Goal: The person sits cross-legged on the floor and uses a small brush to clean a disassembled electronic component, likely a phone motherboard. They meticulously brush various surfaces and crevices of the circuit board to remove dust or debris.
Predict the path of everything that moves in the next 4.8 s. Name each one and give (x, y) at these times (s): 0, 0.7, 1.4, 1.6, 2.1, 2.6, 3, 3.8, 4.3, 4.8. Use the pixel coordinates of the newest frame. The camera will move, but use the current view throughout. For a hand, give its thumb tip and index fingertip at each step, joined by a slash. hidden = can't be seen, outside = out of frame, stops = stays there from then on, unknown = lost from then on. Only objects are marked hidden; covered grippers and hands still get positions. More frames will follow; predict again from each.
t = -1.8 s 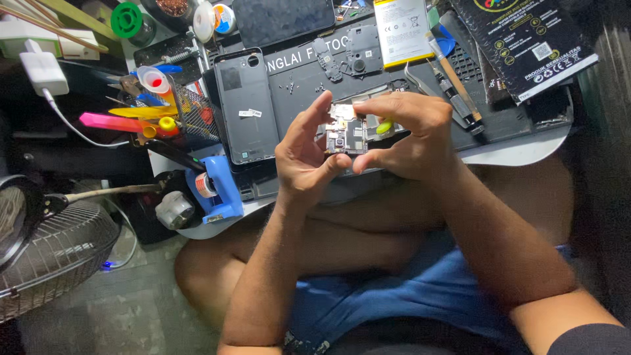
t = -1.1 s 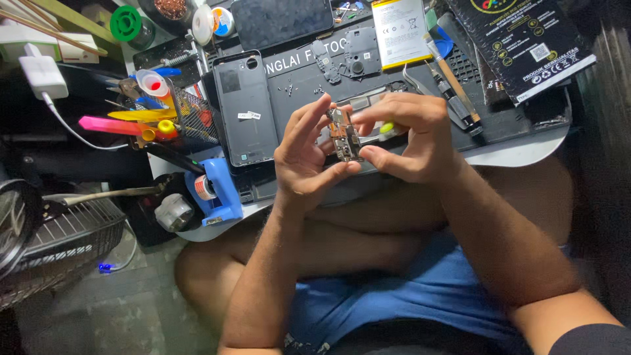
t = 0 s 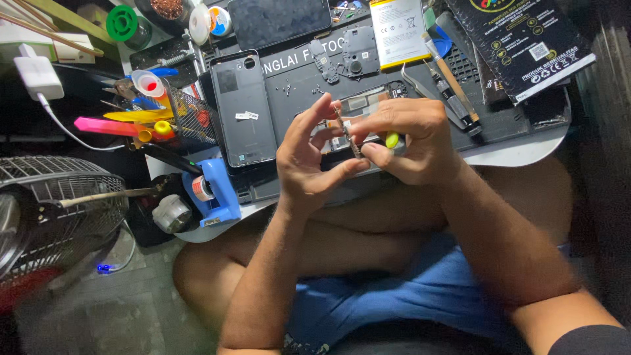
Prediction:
phone motherboard: (347, 131) (352, 144) (334, 125) (338, 126) (340, 128) (337, 130) (336, 131) (341, 138) (342, 137) (333, 130)
small yellow-green brush: (392, 140) (400, 122) (384, 121) (381, 123) (380, 125) (376, 122) (371, 121) (375, 124) (374, 122) (371, 135)
left hand: (368, 163)/(325, 97) (363, 170)/(332, 104) (351, 146)/(321, 109) (353, 145)/(326, 116) (353, 145)/(329, 117) (355, 145)/(325, 114) (359, 148)/(326, 113) (361, 152)/(330, 110) (363, 156)/(336, 111) (333, 152)/(319, 102)
right hand: (355, 143)/(351, 140) (370, 117)/(366, 94) (347, 119)/(352, 115) (348, 121)/(351, 114) (350, 116)/(354, 117) (358, 116)/(352, 120) (354, 119)/(351, 123) (349, 125)/(353, 121) (350, 121)/(356, 124) (343, 143)/(345, 130)

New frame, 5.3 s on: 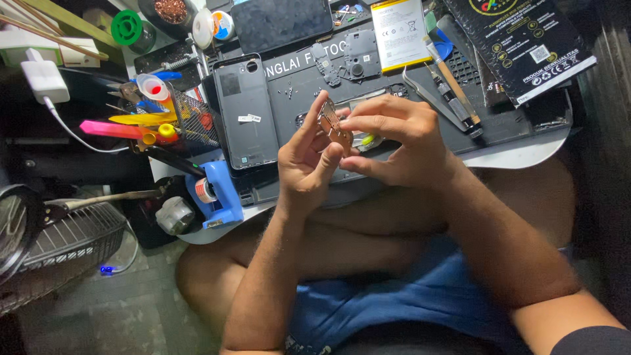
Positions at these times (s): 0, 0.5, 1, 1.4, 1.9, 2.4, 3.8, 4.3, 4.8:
phone motherboard: (334, 128) (349, 137) (345, 146) (343, 149) (341, 147) (342, 143) (320, 68) (311, 75) (312, 81)
small yellow-green brush: (369, 139) (382, 131) (381, 128) (371, 130) (375, 124) (375, 127) (340, 46) (338, 61) (335, 76)
left hand: (338, 146)/(320, 95) (354, 151)/(350, 111) (363, 158)/(355, 110) (352, 151)/(358, 117) (347, 151)/(353, 113) (352, 147)/(354, 106) (336, 79)/(315, 34) (327, 86)/(309, 40) (304, 95)/(307, 58)
right hand: (337, 160)/(339, 129) (352, 130)/(355, 125) (352, 124)/(359, 126) (357, 123)/(356, 134) (353, 126)/(357, 127) (351, 128)/(355, 131) (329, 45)/(326, 39) (324, 57)/(322, 52) (318, 78)/(318, 74)

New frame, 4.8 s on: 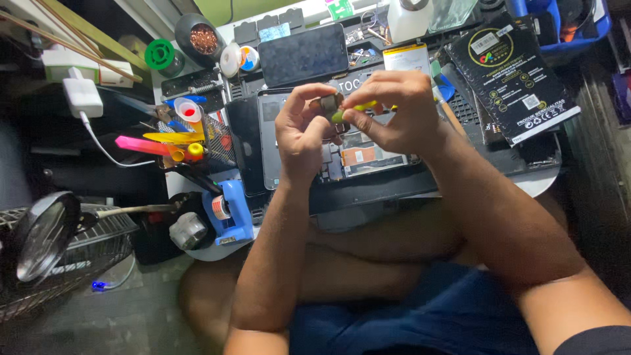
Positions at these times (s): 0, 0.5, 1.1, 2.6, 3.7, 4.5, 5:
phone motherboard: (333, 111) (333, 106) (334, 99) (344, 105) (350, 118) (346, 118) (344, 115)
small yellow-green brush: (356, 109) (380, 102) (369, 107) (363, 104) (367, 91) (361, 114) (361, 119)
left hand: (324, 123)/(331, 92) (345, 114)/(348, 111) (339, 119)/(345, 79) (335, 110)/(339, 68) (330, 108)/(349, 78) stops
right hand: (341, 110)/(341, 107) (336, 132)/(334, 80) (351, 129)/(337, 96) (348, 107)/(345, 94) (351, 94)/(353, 82) (349, 104)/(351, 93) (348, 118)/(344, 100)

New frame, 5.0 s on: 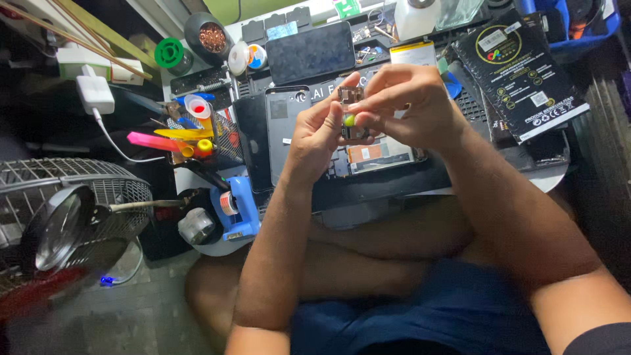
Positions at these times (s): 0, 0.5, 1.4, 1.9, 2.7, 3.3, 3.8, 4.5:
phone motherboard: (352, 111) (353, 114) (357, 114) (353, 113) (350, 108) (348, 139) (352, 146) (350, 146)
small yellow-green brush: (369, 115) (369, 107) (374, 86) (371, 100) (412, 45) (382, 141) (397, 132) (397, 137)
left hand: (341, 105)/(358, 75) (336, 104)/(353, 76) (346, 111)/(362, 82) (343, 108)/(359, 77) (330, 100)/(361, 99) (326, 133)/(350, 113) (331, 138)/(340, 110) (356, 148)/(344, 125)
right hand: (357, 114)/(353, 96) (351, 115)/(352, 106) (357, 97)/(360, 89) (360, 91)/(361, 78) (418, 48)/(403, 42) (374, 143)/(372, 125) (382, 136)/(382, 126) (375, 155)/(376, 123)

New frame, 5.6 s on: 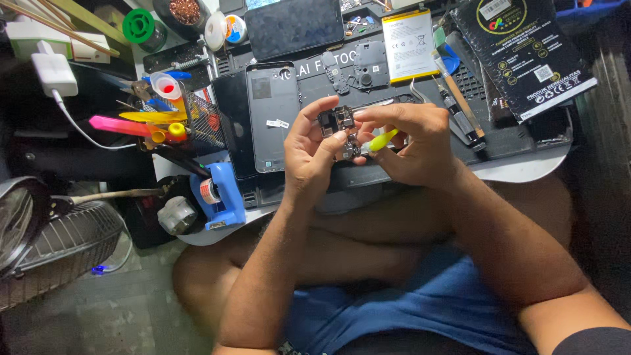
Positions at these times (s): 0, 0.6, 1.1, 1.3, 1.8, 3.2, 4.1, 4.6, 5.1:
small yellow-green brush: (383, 140) (382, 143) (382, 142) (381, 143) (382, 143) (380, 144) (362, 128) (360, 125) (362, 115)
right hand: (366, 143)/(354, 112) (361, 145)/(350, 119) (362, 148)/(351, 120) (361, 147)/(350, 119) (361, 149)/(349, 121) (359, 150)/(349, 119) (357, 125)/(351, 112) (352, 127)/(351, 127) (358, 113)/(355, 111)

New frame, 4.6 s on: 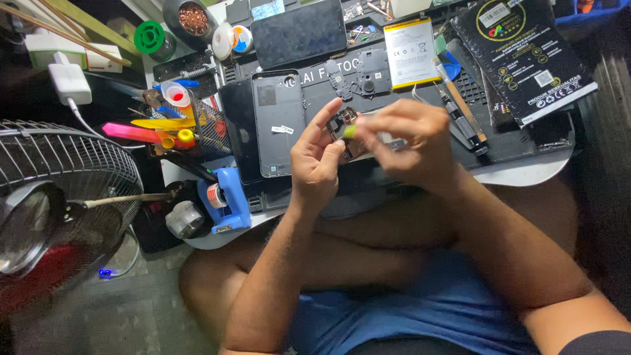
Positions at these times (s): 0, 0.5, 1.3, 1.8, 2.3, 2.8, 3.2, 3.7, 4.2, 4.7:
phone motherboard: (348, 133) (346, 133) (354, 142) (345, 142) (346, 143) (345, 147) (342, 148) (335, 150) (337, 149) (341, 147)
small yellow-green brush: (363, 130) (364, 121) (383, 143) (380, 149) (385, 145) (378, 148) stops
left hand: (338, 140)/(335, 101) (338, 143)/(334, 106) (348, 132)/(353, 117) (353, 138)/(353, 121) (355, 138)/(357, 122) (355, 140)/(356, 127) (345, 135)/(353, 127) (336, 136)/(346, 131) (332, 133)/(340, 128) (336, 132)/(343, 125)
right hand: (354, 133)/(354, 132) (360, 119)/(358, 117) (361, 131)/(357, 125) (359, 133)/(354, 129) (358, 136)/(358, 133) (357, 139)/(357, 137) (355, 138)/(355, 132) (355, 145)/(353, 139) stops

